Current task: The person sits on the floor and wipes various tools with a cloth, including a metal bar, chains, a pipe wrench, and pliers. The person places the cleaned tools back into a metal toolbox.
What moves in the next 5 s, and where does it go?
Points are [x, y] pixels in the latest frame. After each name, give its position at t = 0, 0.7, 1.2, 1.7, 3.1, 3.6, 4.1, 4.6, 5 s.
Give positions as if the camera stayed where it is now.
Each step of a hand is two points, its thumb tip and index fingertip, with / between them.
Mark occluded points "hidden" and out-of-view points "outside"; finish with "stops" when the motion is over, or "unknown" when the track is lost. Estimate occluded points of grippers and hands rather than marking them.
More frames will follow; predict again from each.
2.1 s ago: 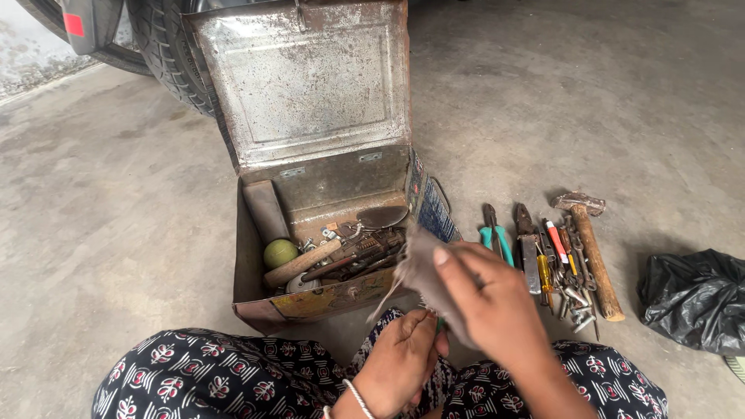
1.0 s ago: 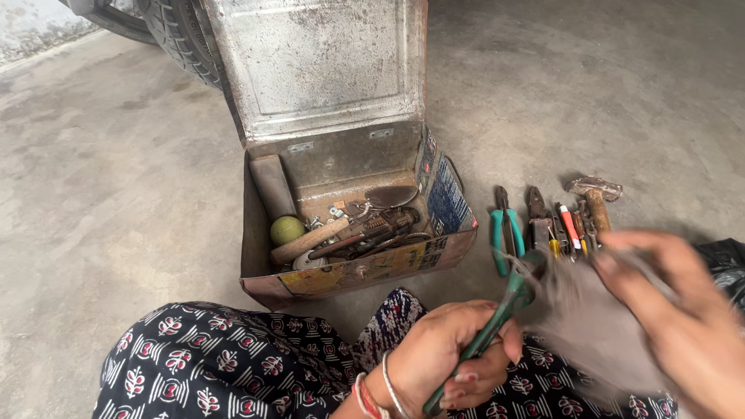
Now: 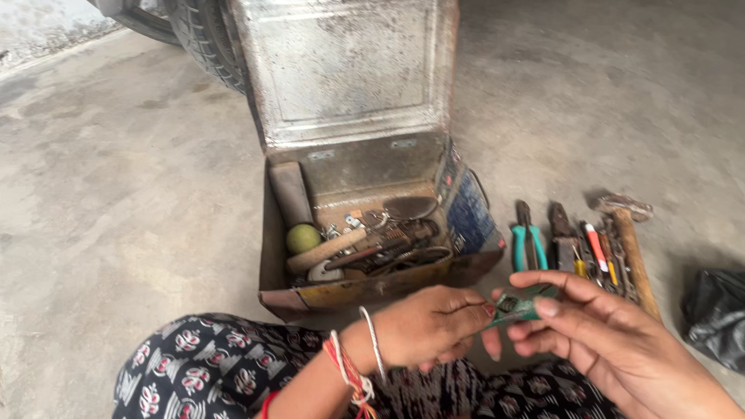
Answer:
green adjustable wrench: [510, 311] [397, 229] [388, 245] [394, 248] [364, 251] stops
teal-handled cutting pliers: [527, 235] [527, 235] [527, 235] [527, 235] [527, 235] [527, 235] [527, 235] [515, 216] [523, 205]
left hand: [494, 309]/[492, 351] [372, 231]/[376, 215] [352, 252]/[364, 243] [368, 258]/[366, 249] [560, 271]/[557, 255] [525, 260]/[523, 249] [518, 257]/[498, 245] [516, 231]/[500, 241] [524, 221]/[517, 237]
right hand: [550, 302]/[520, 286] [400, 227]/[397, 196] [398, 242]/[386, 218] [410, 233]/[388, 223] [552, 266]/[552, 265] [540, 268]/[542, 270] [533, 266]/[540, 267] [526, 248]/[536, 248] [531, 225]/[531, 235]

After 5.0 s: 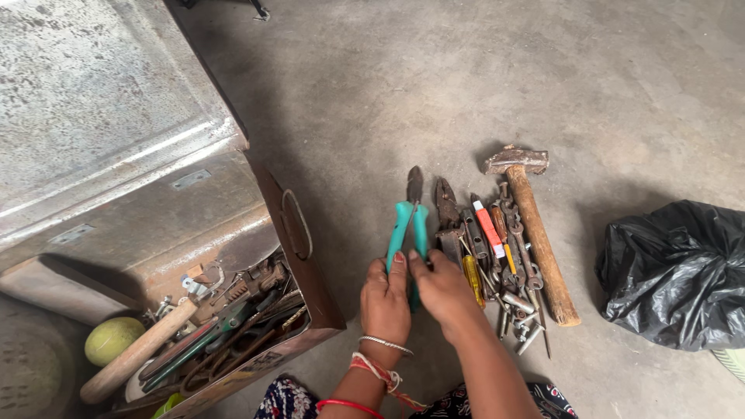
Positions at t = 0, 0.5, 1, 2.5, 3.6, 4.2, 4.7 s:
teal-handled cutting pliers: [411, 215] [443, 221] [471, 210] outside outside outside outside
thin metal file: [410, 265] [406, 263] [410, 260] [373, 409] stops
left hand: [399, 257]/[399, 276] [401, 271]/[383, 268] [398, 291]/[394, 314] outside outside outside outside
right hand: [415, 254]/[425, 258] [454, 245]/[442, 251] [477, 237]/[472, 238] outside outside outside outside

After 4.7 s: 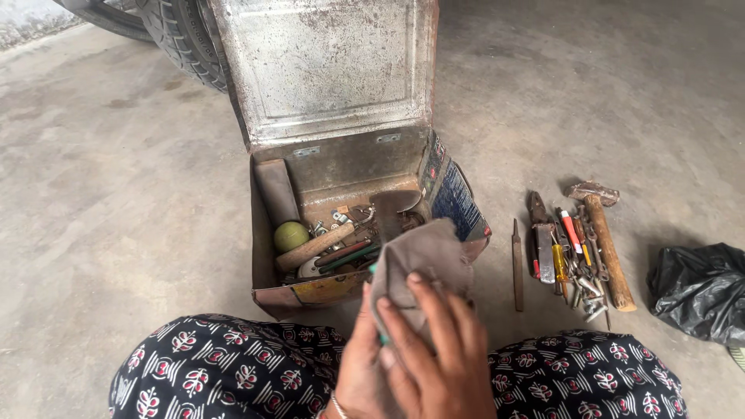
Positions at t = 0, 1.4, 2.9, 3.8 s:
grey-brown cloth: [421, 274] [487, 241] [467, 316] [397, 259]
teal-handled cutting pliers: [384, 250] [451, 312] [420, 253] [380, 314]
left hand: [367, 285]/[427, 278] [467, 347]/[438, 275] [386, 259]/[393, 301] [385, 287]/[406, 284]
right hand: [386, 343]/[382, 295] [497, 192]/[512, 183] [450, 289]/[468, 244] [392, 247]/[413, 209]

